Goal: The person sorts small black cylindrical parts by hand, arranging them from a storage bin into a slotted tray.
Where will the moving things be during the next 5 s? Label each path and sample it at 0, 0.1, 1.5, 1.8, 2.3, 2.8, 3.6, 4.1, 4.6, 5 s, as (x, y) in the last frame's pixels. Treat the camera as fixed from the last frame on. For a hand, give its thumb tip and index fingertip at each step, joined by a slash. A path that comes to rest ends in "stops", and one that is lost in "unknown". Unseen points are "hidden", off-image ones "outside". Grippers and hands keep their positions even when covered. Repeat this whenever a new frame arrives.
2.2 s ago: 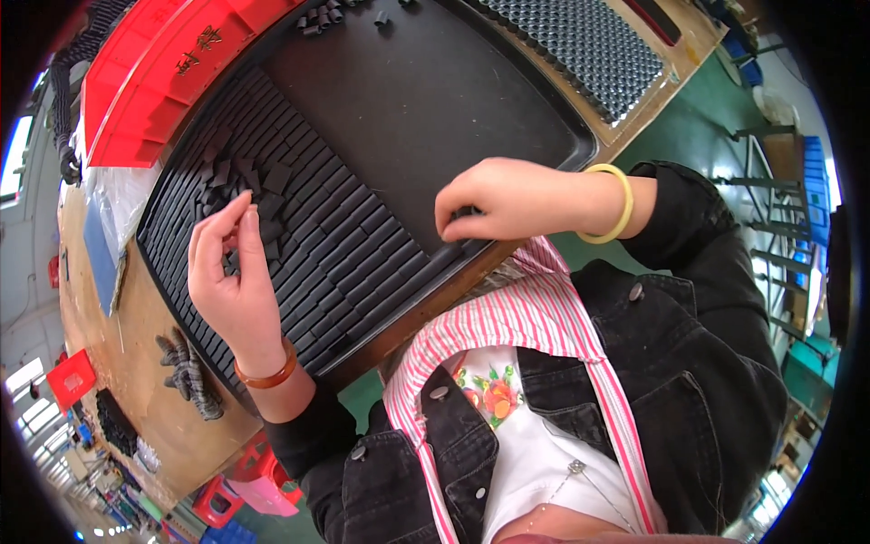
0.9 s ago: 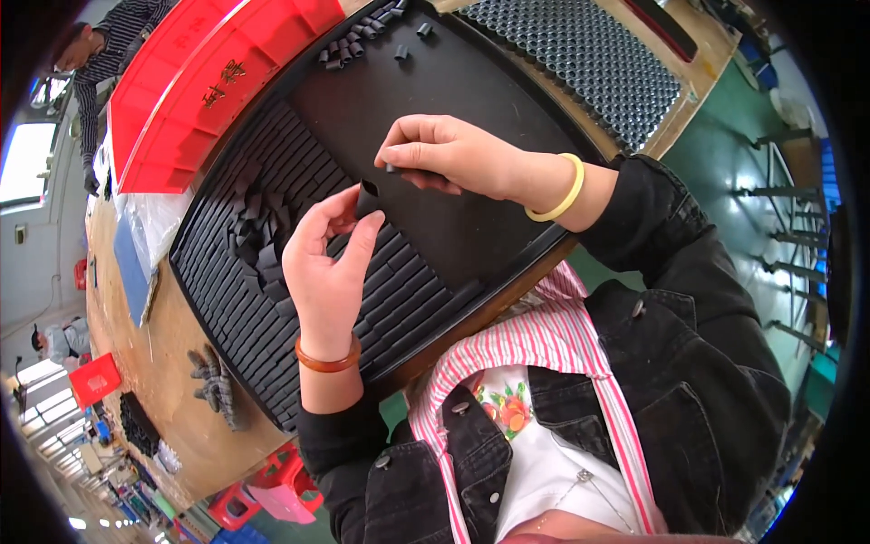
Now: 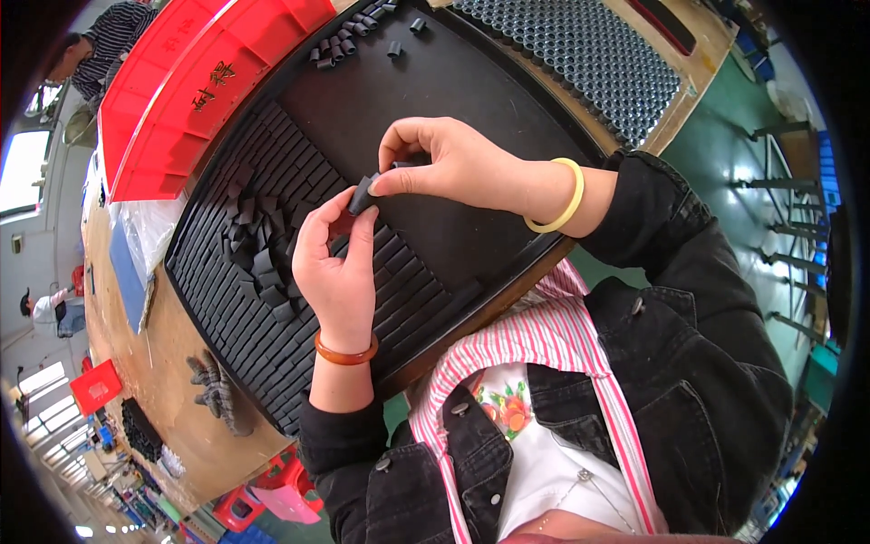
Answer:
black sleeve tube: (362, 196) (364, 196) (456, 284) stops
black sleeve tube: hidden hidden hidden hidden hidden (292, 255) (373, 226) (371, 219) (443, 266) (442, 271)
handful of small black cylinders: (405, 165) (407, 167) hidden (467, 244) (466, 250) (450, 228) (415, 185) (425, 184) hidden hidden
left hand: (367, 212)/(353, 192) (370, 212)/(353, 193) (298, 220)/(285, 200) (377, 259)/(380, 250) (458, 330)/(460, 307) (303, 265)/(288, 249) (375, 234)/(368, 218) (378, 232)/(363, 207) (332, 225)/(329, 211) (337, 225)/(338, 210)
right hand: (378, 195)/(388, 174) (381, 202)/(386, 184) (474, 275)/(481, 261) (469, 264)/(463, 257) (471, 268)/(466, 260) (394, 201)/(399, 209) (384, 213)/(376, 198) (393, 222)/(398, 204) (441, 252)/(448, 240) (461, 262)/(463, 247)

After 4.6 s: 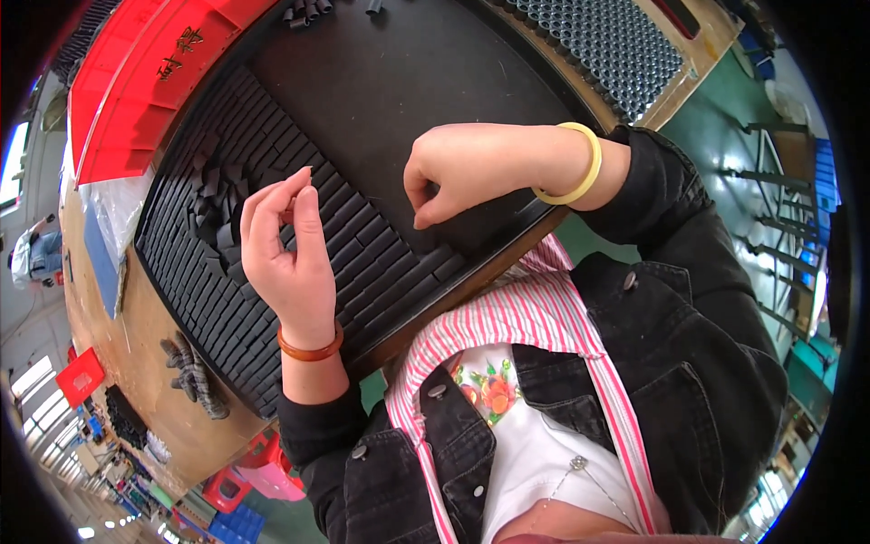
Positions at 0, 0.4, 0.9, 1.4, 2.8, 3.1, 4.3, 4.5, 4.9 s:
black sleeve tube: hidden hidden hidden hidden (344, 194) (348, 188) (411, 227) stops
handful of small black cylinders: hidden hidden hidden (403, 142) (394, 150) (399, 141) (435, 122) (434, 124) (434, 98)
left hand: (304, 190)/(302, 175) (310, 190)/(311, 174) (380, 245)/(383, 228) (420, 297)/(419, 253) (355, 199)/(342, 175) (366, 200)/(351, 173) (249, 230)/(241, 214) (264, 267)/(248, 257) (249, 264)/(247, 260)
right hand: (422, 219)/(430, 207) (443, 231)/(446, 215) (435, 217)/(435, 209) (410, 165)/(384, 165) (366, 179)/(357, 167) (365, 183)/(371, 161) (392, 92)/(383, 110) (416, 104)/(386, 104) (408, 80)/(394, 74)

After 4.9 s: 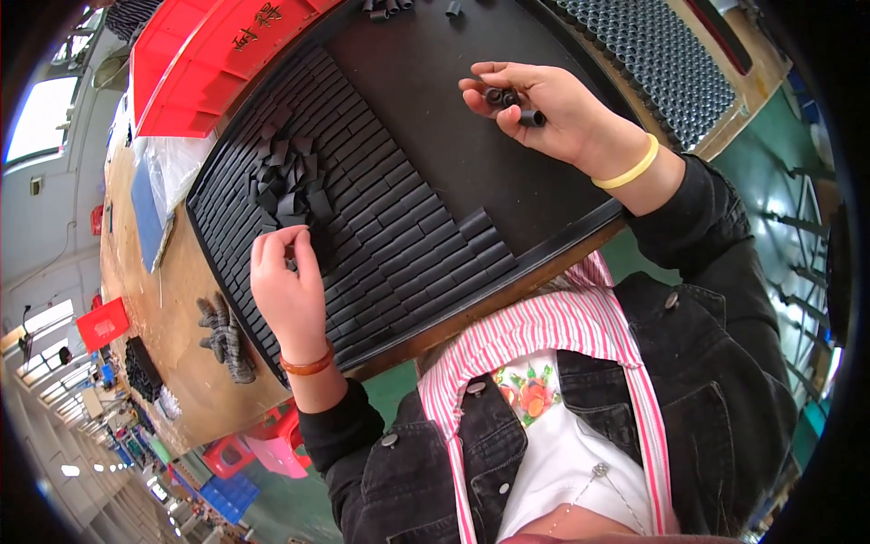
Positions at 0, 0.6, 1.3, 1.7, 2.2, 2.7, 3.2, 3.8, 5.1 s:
black sleeve tube: (291, 256) (431, 183) (398, 175) (402, 176) (420, 169) (412, 173) (418, 174) (420, 175) (467, 212)
handful of small black cylinders: (511, 105) (493, 119) (470, 137) (466, 143) (460, 153) (481, 154) (480, 149) (479, 142) (506, 151)
left hand: (308, 236)/(306, 233) (430, 183)/(424, 171) (399, 176)/(400, 163) (407, 178)/(406, 160) (430, 180)/(413, 148) (417, 182)/(403, 166) (423, 184)/(408, 170) (430, 187)/(416, 165) (372, 180)/(367, 160)
right hand: (490, 84)/(475, 76) (445, 190)/(447, 194) (462, 153)/(441, 139) (459, 176)/(454, 141) (435, 177)/(421, 177) (456, 143)/(429, 145) (438, 153)/(412, 143) (445, 176)/(452, 164) (473, 142)/(457, 143)

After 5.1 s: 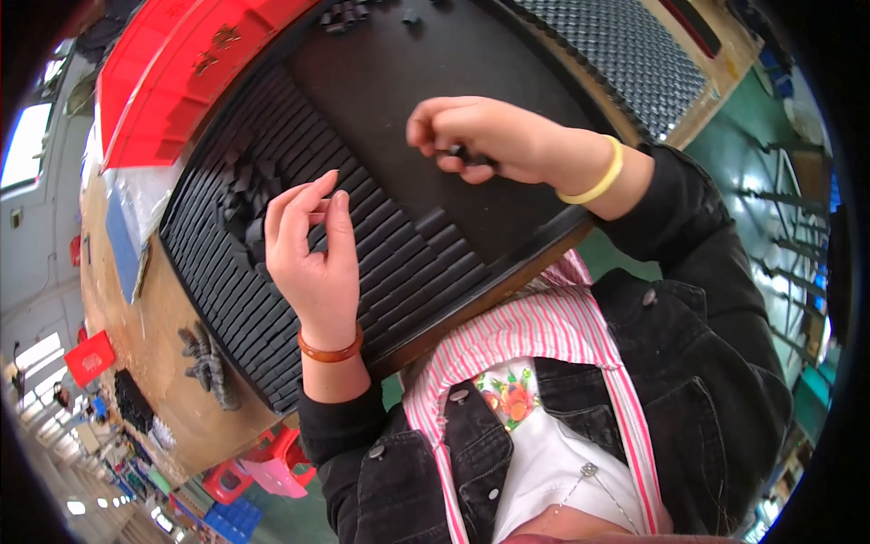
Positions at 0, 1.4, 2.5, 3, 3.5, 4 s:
black sleeve tube: hidden (315, 320) (394, 184) (383, 183) (406, 187) hidden
handful of small black cylinders: (469, 155) (450, 158) hidden hidden hidden hidden
left hand: (335, 195)/(328, 175) (321, 326)/(300, 319) (391, 206)/(387, 182) (389, 201)/(378, 172) (403, 207)/(398, 186) (406, 225)/(425, 194)
right hand: (435, 149)/(418, 151) (413, 147)/(398, 165) (406, 189)/(410, 155) (404, 187)/(410, 168) (404, 130)/(414, 130) (418, 85)/(417, 114)

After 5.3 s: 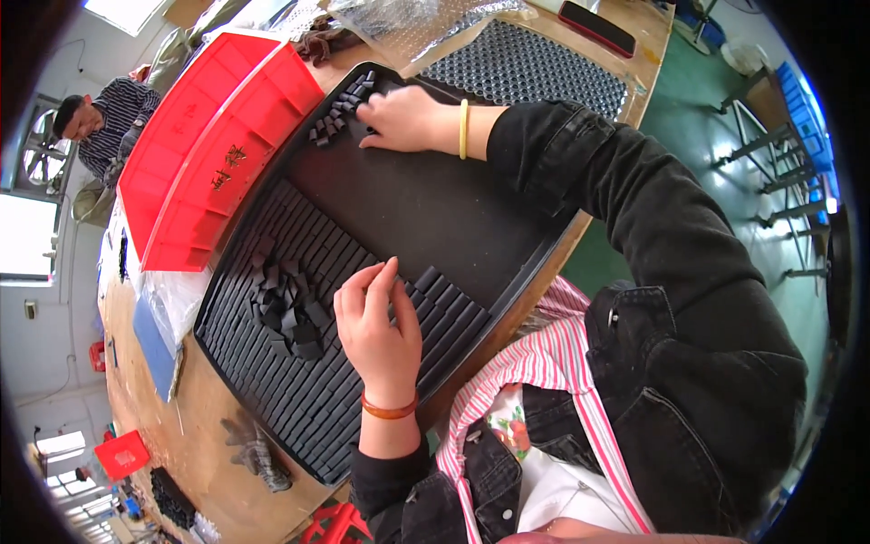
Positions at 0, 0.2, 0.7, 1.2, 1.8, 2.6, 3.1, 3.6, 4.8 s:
handful of small dark cylinders: (337, 117) (333, 117) (324, 128) (340, 120) (364, 90) (369, 89) (402, 96) hidden hidden
left hand: (394, 287)/(392, 264) (399, 286)/(396, 264) (408, 287)/(404, 266) (411, 287)/(408, 270) (408, 278)/(407, 266) (413, 280)/(411, 269) (410, 280)/(408, 269) (413, 280)/(410, 270) (416, 282)/(415, 269)
right hand: (363, 138)/(375, 107) (348, 131)/(353, 119) (316, 151)/(313, 131) (347, 137)/(344, 127) (356, 92)/(366, 90) (368, 97)/(369, 90) (369, 88)/(368, 92) (394, 106)/(384, 110) (535, 198)/(531, 181)

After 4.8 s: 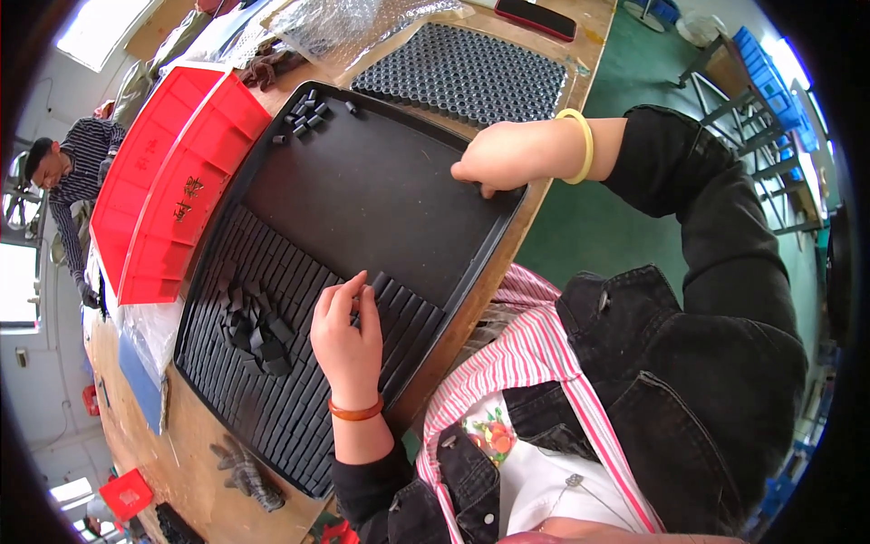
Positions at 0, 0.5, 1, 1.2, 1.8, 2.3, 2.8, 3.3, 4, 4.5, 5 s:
black sleeve tube: hidden hidden (265, 384) (253, 385) (289, 303) (293, 287) (301, 291) (303, 291) (370, 295) (370, 296) (364, 292)
handful of small dark cylinders: hidden (359, 185) (334, 196) (336, 219) (326, 260) (326, 254) (326, 256) (331, 260) (379, 262) (368, 265) (356, 254)
left hand: (365, 290)/(363, 277) (337, 309)/(333, 300) (277, 372)/(265, 377) (260, 372)/(251, 366) (297, 310)/(265, 285) (307, 298)/(284, 278) (319, 297)/(305, 295) (320, 293)/(304, 287) (301, 295)/(294, 284) (280, 311)/(277, 301) (277, 384)/(263, 375)
right hand: (479, 192)/(474, 176) (326, 174)/(323, 187) (297, 180)/(302, 200) (297, 210)/(302, 226) (308, 287)/(309, 291) (303, 282)/(312, 282) (308, 291)/(302, 273) (315, 292)/(319, 272) (381, 281)/(389, 271) (374, 288)/(377, 277) (349, 278)/(357, 269)

